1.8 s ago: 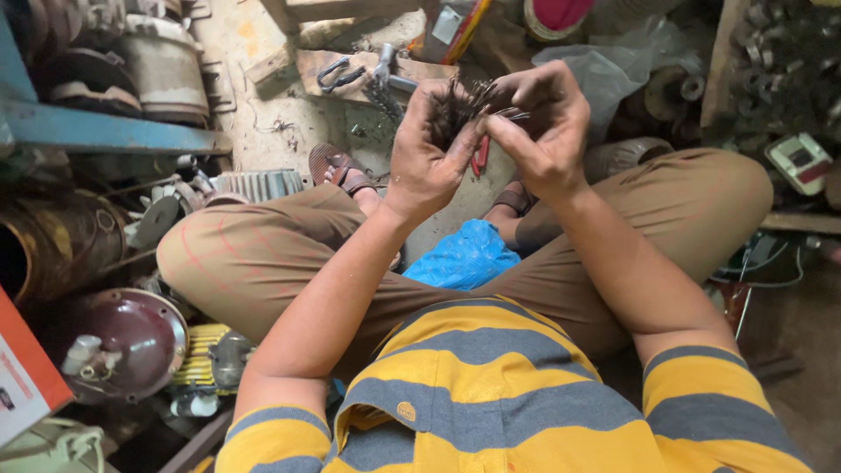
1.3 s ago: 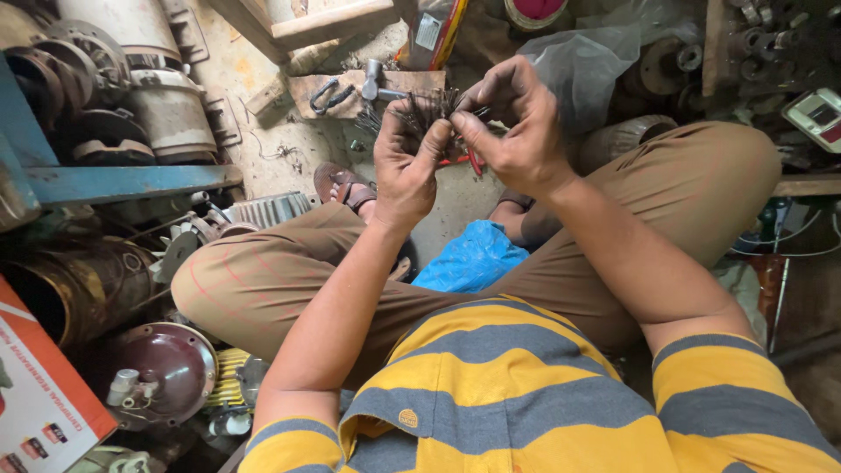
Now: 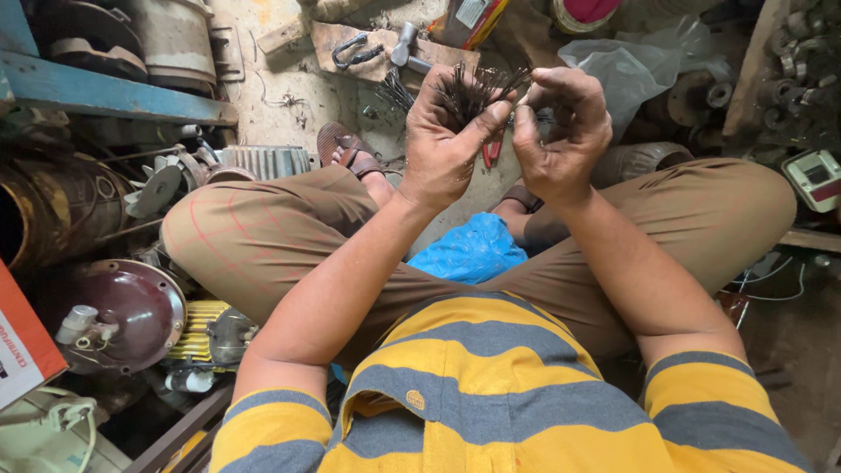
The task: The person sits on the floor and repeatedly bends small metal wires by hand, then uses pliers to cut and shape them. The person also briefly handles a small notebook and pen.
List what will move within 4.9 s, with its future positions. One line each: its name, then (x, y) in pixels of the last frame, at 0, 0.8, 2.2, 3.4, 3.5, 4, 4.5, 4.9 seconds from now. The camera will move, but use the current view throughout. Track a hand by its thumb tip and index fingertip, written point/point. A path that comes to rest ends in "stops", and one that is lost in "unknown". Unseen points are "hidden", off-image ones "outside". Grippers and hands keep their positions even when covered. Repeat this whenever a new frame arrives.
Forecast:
bundle of dark metal wires: (467, 100) (463, 107) (464, 106) (451, 100) (459, 98) (399, 68) (404, 13) (425, 74)
pliers with cream and red handles: hidden hidden hidden hidden hidden (521, 123) (535, 101) (556, 68)
left hand: (499, 108)/(477, 94) (487, 111)/(476, 92) (480, 104)/(478, 94) (464, 93)/(463, 77) (481, 99)/(472, 78) (431, 71)/(408, 62) (439, 24)/(415, 10) (450, 113)/(432, 80)
right hand: (521, 109)/(544, 80) (512, 115)/(533, 84) (509, 126)/(533, 95) (513, 114)/(532, 106) (525, 109)/(537, 98) (475, 134)/(499, 110) (478, 92)/(486, 92) (565, 81)/(558, 74)

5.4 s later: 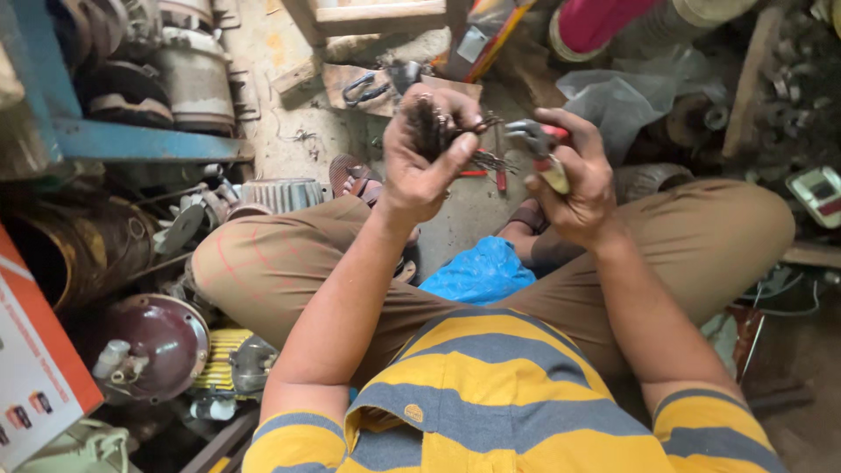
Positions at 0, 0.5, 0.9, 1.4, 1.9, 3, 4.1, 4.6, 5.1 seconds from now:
bundle of dark metal wires: (436, 129) (429, 135) (421, 134) (425, 140) (420, 138) (458, 120) (466, 139) (465, 147) (463, 148)
pliers with cream and red handles: (541, 147) (517, 159) (513, 156) (511, 153) (501, 154) (490, 210) stops
left hand: (469, 143)/(447, 126) (466, 149)/(444, 133) (460, 146)/(450, 125) (462, 144)/(452, 128) (457, 142)/(449, 128) (482, 127)/(477, 109) (492, 149)/(484, 134) (496, 154)/(487, 139) (489, 158)/(480, 138)
right hand: (526, 177)/(536, 160) (503, 185)/(518, 167) (499, 188)/(510, 173) (502, 185)/(517, 169) (489, 192)/(487, 159) (526, 104)/(515, 79) (509, 152)/(531, 125) (512, 154)/(539, 133) (513, 156)/(545, 149)

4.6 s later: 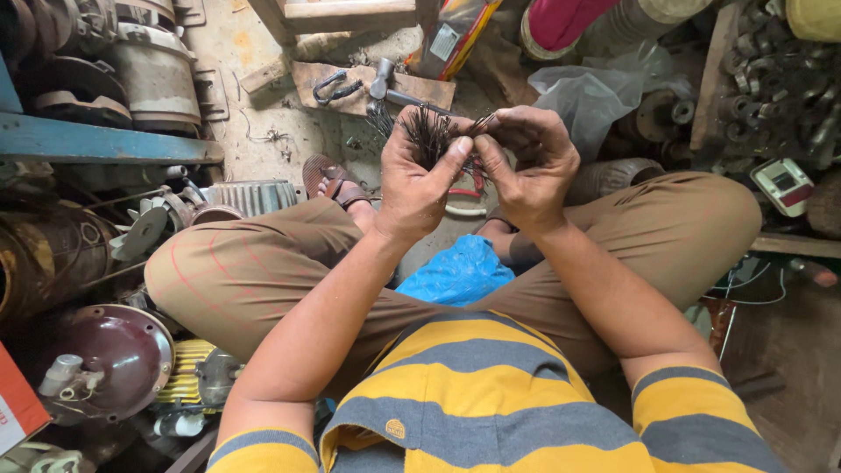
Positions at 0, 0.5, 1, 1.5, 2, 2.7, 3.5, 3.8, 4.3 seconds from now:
bundle of dark metal wires: (434, 137) (431, 137) (429, 145) (433, 140) (427, 141) (421, 145) (426, 148) (433, 157) (431, 142)
left hand: (465, 143)/(455, 128) (458, 147)/(448, 127) (450, 151)/(442, 134) (459, 149)/(446, 133) (461, 145)/(448, 135) (456, 148)/(440, 134) (462, 150)/(450, 138) (468, 158)/(451, 147) (459, 154)/(447, 136)
right hand: (482, 144)/(508, 120) (483, 145)/(514, 136) (486, 137)/(506, 125) (489, 143)/(497, 119) (484, 144)/(510, 130) (478, 149)/(510, 126) (482, 151)/(503, 131) (490, 145)/(505, 139) (488, 144)/(508, 121)

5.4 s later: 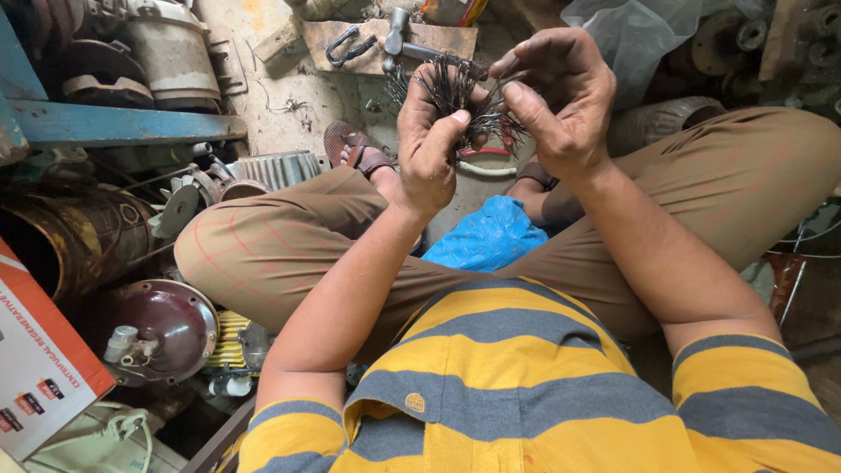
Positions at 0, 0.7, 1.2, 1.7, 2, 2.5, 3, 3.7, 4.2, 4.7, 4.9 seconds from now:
bundle of dark metal wires: (460, 100) (468, 86) (470, 89) (468, 92) (467, 91) (475, 99) stops
left hand: (460, 114)/(468, 91) (488, 105)/(482, 78) (488, 108)/(484, 80) (487, 111)/(483, 85) (487, 110)/(484, 87) (494, 115)/(490, 88) (481, 103)/(481, 84) (485, 110)/(478, 88) (486, 115)/(476, 91) stops
right hand: (512, 89)/(528, 54) (526, 95)/(530, 60) (522, 101)/(528, 57) (520, 105)/(528, 58) (516, 105)/(533, 69) (518, 94)/(539, 79) (528, 97)/(558, 93) (524, 98)/(552, 83) (521, 102)/(548, 77) (521, 107)/(538, 71) (520, 107)/(529, 75)

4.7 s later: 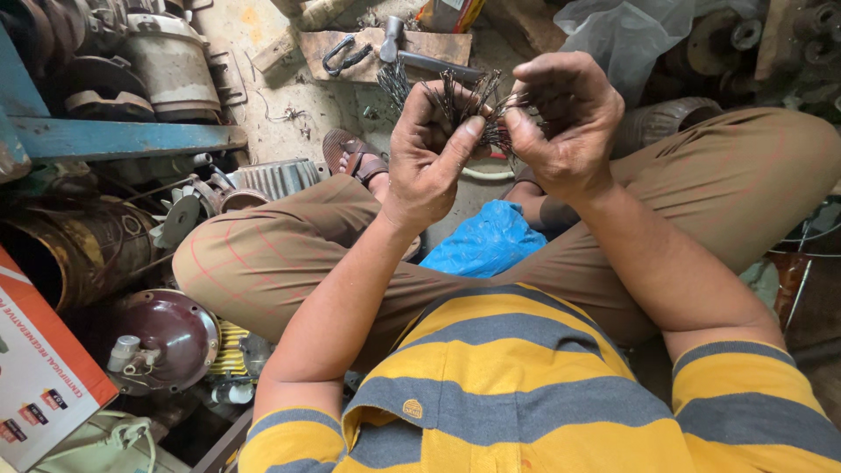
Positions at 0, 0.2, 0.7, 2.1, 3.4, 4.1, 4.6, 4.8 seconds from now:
bundle of dark metal wires: (463, 105) (463, 104) (458, 98) (459, 96) (402, 68) (376, 58) (396, 103) (402, 104)
pliers with cream and red handles: (485, 169) (485, 169) (485, 169) (485, 169) hidden (505, 105) (501, 128) (502, 133)
left hand: (477, 124)/(468, 102) (477, 125)/(469, 102) (465, 100)/(467, 85) (483, 98)/(473, 85) (426, 62)/(417, 46) (407, 50)/(387, 26) (433, 90)/(421, 71) (436, 96)/(427, 83)
right hand: (512, 112)/(527, 77) (511, 112)/(519, 80) (485, 112)/(509, 105) (496, 99)/(502, 95) (445, 166)/(436, 137) (488, 153)/(493, 123) (487, 176)/(495, 134) (487, 181)/(498, 146)

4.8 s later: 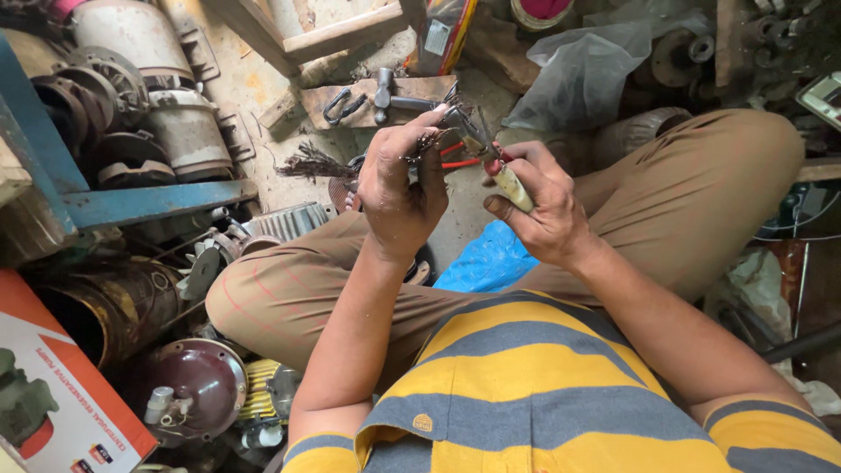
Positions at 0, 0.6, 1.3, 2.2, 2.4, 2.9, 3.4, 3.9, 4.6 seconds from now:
bundle of dark metal wires: (405, 147) (412, 142) (411, 136) (413, 122) (392, 117) (405, 131) (446, 129) (445, 130) (440, 145)
pliers with cream and red handles: (494, 160) (510, 159) (502, 160) (499, 146) (475, 147) (472, 189) stops
left hand: (433, 137)/(425, 128) (446, 143)/(430, 130) (437, 140)/(429, 126) (432, 127)/(424, 111) (417, 119)/(410, 106) (436, 137)/(425, 129) (475, 138)/(457, 129) (467, 137)/(451, 128) (449, 144)/(443, 132)
right hand: (487, 203)/(492, 171) (498, 194)/(509, 170) (500, 195)/(501, 167) (486, 178)/(491, 155) (463, 174)/(475, 164) (494, 105)/(500, 87) (482, 136)/(491, 130) (486, 138)/(500, 93) (496, 130)/(484, 112)

